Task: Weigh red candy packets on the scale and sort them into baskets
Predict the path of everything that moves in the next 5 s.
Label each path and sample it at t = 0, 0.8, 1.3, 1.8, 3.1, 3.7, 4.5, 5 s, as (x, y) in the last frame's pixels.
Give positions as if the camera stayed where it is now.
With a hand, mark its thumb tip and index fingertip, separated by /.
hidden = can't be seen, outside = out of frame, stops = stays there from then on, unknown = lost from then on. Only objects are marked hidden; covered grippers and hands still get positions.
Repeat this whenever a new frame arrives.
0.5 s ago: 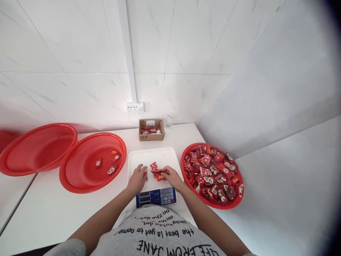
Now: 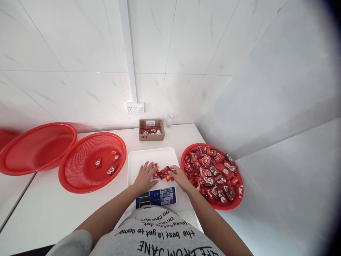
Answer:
red candy packet with white spots: (155, 167) (150, 175) (151, 173) (150, 180) hidden (148, 182) stops
red candy packet with yellow lettering: (166, 174) (160, 177) (158, 174) (159, 175) (153, 169) (153, 171) stops
left hand: (156, 181)/(158, 168) (149, 183)/(152, 172) (150, 178)/(152, 170) (149, 186)/(152, 175) (154, 195)/(157, 179) (149, 181)/(148, 165) (145, 176)/(146, 164) (145, 172)/(147, 163)
right hand: (167, 171)/(167, 171) (164, 180)/(160, 175) (163, 175)/(157, 174) (160, 176)/(155, 177) (155, 163)/(150, 159) (155, 174)/(152, 169) stops

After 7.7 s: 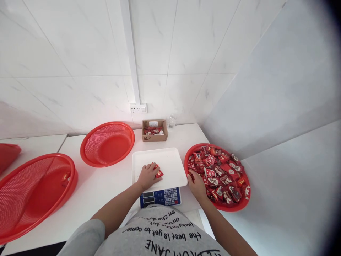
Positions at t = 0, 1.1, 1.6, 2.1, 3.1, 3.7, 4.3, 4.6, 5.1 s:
red and tan candy packet: hidden (106, 150) (116, 154) stops
small red and white candy packet: hidden hidden hidden hidden (152, 171) (147, 171) (145, 169) (141, 170) hidden
small red and gold candy packet: hidden hidden hidden hidden hidden (164, 176) (157, 177) (153, 177) (152, 175)
left hand: (161, 178)/(160, 169) (117, 156)/(114, 152) (136, 173)/(136, 168) (143, 176)/(144, 171) (147, 181)/(148, 175) (163, 183)/(164, 169) (156, 181)/(158, 176) (152, 180)/(154, 175) (151, 178)/(153, 172)
right hand: (189, 175)/(188, 171) (191, 173)/(191, 170) (188, 168)/(187, 165) (189, 171)/(186, 170) (167, 169)/(165, 164) (192, 173)/(190, 168) (163, 170)/(162, 159) (161, 166)/(161, 164) (192, 167)/(192, 165)

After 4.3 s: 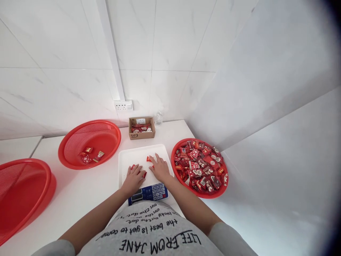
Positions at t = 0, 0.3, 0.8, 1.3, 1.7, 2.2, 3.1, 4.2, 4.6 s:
large red candy packet with white logo: hidden hidden hidden (180, 152) (145, 166) (147, 164) stops
left hand: (144, 178)/(146, 173) (139, 178)/(142, 173) (139, 176)/(141, 170) (135, 174)/(137, 168) (137, 170)/(138, 164) (145, 181)/(146, 168) (148, 190)/(150, 180) (141, 183)/(144, 176) (139, 183)/(142, 176)
right hand: (150, 167)/(149, 156) (149, 163)/(148, 162) (178, 161)/(178, 160) (181, 159)/(181, 152) (152, 180)/(148, 170) (188, 175)/(188, 168) (183, 166)/(184, 158) (182, 159)/(182, 158) (161, 172)/(159, 173)

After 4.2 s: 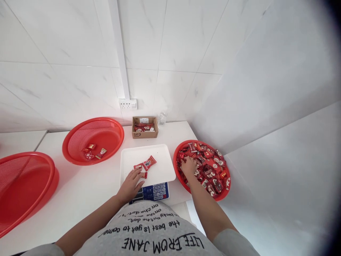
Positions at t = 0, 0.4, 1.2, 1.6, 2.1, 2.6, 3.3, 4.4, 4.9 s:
red plastic mesh basket: (94, 141) (94, 141) (94, 141) (94, 141) (94, 141) (94, 141) (94, 141) (94, 141) (89, 152)
red candy packet with white spots: (89, 155) (89, 155) (89, 155) (89, 155) (89, 155) (89, 155) (89, 155) hidden (79, 162)
small orange-red candy packet: (92, 146) (92, 146) (92, 146) (92, 146) (92, 146) (92, 146) (92, 146) (92, 146) (86, 152)
red and tan candy packet: (103, 151) (103, 151) (103, 151) (103, 151) (103, 151) (103, 151) (103, 151) (103, 151) (92, 163)
red candy packet with yellow lettering: hidden (159, 170) (150, 173) stops
dark red candy packet: hidden hidden hidden hidden (197, 162) (153, 177) (152, 178) (157, 168) (157, 168)
left hand: (143, 181)/(145, 175) (140, 181)/(143, 175) (141, 175)/(143, 168) (132, 175)/(133, 175) (136, 178)/(138, 177) (151, 184)/(151, 188) (151, 182)/(145, 190) (102, 159)/(91, 153) (70, 166)/(51, 161)
right hand: (184, 160)/(184, 159) (163, 172)/(161, 172) (163, 171)/(161, 166) (193, 166)/(193, 162) (194, 160)/(197, 162) (152, 174)/(152, 177) (153, 177)/(152, 184) (176, 171)/(174, 165) (176, 172)/(176, 166)

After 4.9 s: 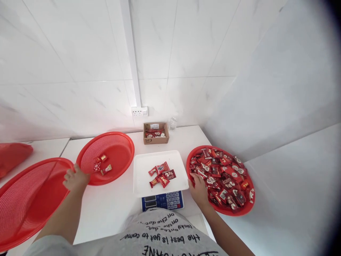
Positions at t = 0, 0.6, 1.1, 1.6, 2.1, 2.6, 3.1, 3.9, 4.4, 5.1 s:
red plastic mesh basket: (106, 158) (62, 161) (108, 155) (109, 157) (106, 155) stops
red candy packet with white spots: (97, 167) (94, 185) hidden hidden hidden hidden hidden hidden hidden hidden
small orange-red candy packet: (103, 158) (106, 188) hidden hidden hidden hidden hidden hidden hidden hidden
red and tan candy packet: (108, 169) (88, 200) hidden hidden hidden hidden hidden hidden hidden hidden
small red and white candy packet: (152, 171) (152, 171) (152, 171) (152, 171) (153, 171) (146, 160) (149, 159) (119, 154) stops
small red and gold candy packet: (154, 183) (154, 183) (154, 183) (154, 183) (142, 171) (131, 160) (119, 168) stops
large red candy packet with white logo: (162, 169) (162, 169) (162, 169) (162, 169) (162, 169) (162, 169) (162, 169) (163, 167) (150, 164) (159, 182)
left hand: (89, 171)/(74, 166) (76, 180)/(79, 175) (78, 175)/(87, 167) (118, 178)/(121, 173) (155, 183)/(155, 177) (132, 162)/(132, 158) (149, 165)/(152, 162) (160, 170)/(161, 163) (150, 163)/(152, 161) (162, 185)/(161, 187)
right hand: (190, 180)/(189, 173) (190, 179)/(189, 174) (190, 180)/(189, 173) (190, 179)/(189, 173) (190, 180)/(190, 174) (190, 180)/(190, 174) (190, 179)/(190, 173) (190, 180)/(189, 173) (190, 179)/(190, 173) (160, 182)/(161, 184)

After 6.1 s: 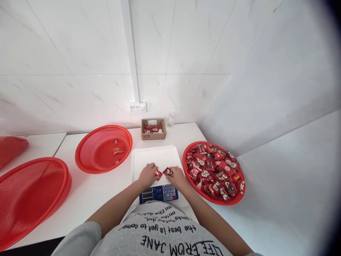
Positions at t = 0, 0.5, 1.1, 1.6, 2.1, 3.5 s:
left hand: (158, 176)/(159, 171) (158, 170)/(158, 167) (159, 173)/(159, 173) (158, 172)/(159, 172) (158, 171)/(158, 167) (155, 166)/(156, 170)
right hand: (167, 175)/(168, 170) (164, 169)/(166, 170) (164, 169)/(165, 168) (164, 167)/(165, 166) (162, 168)/(162, 171) (164, 167)/(163, 169)

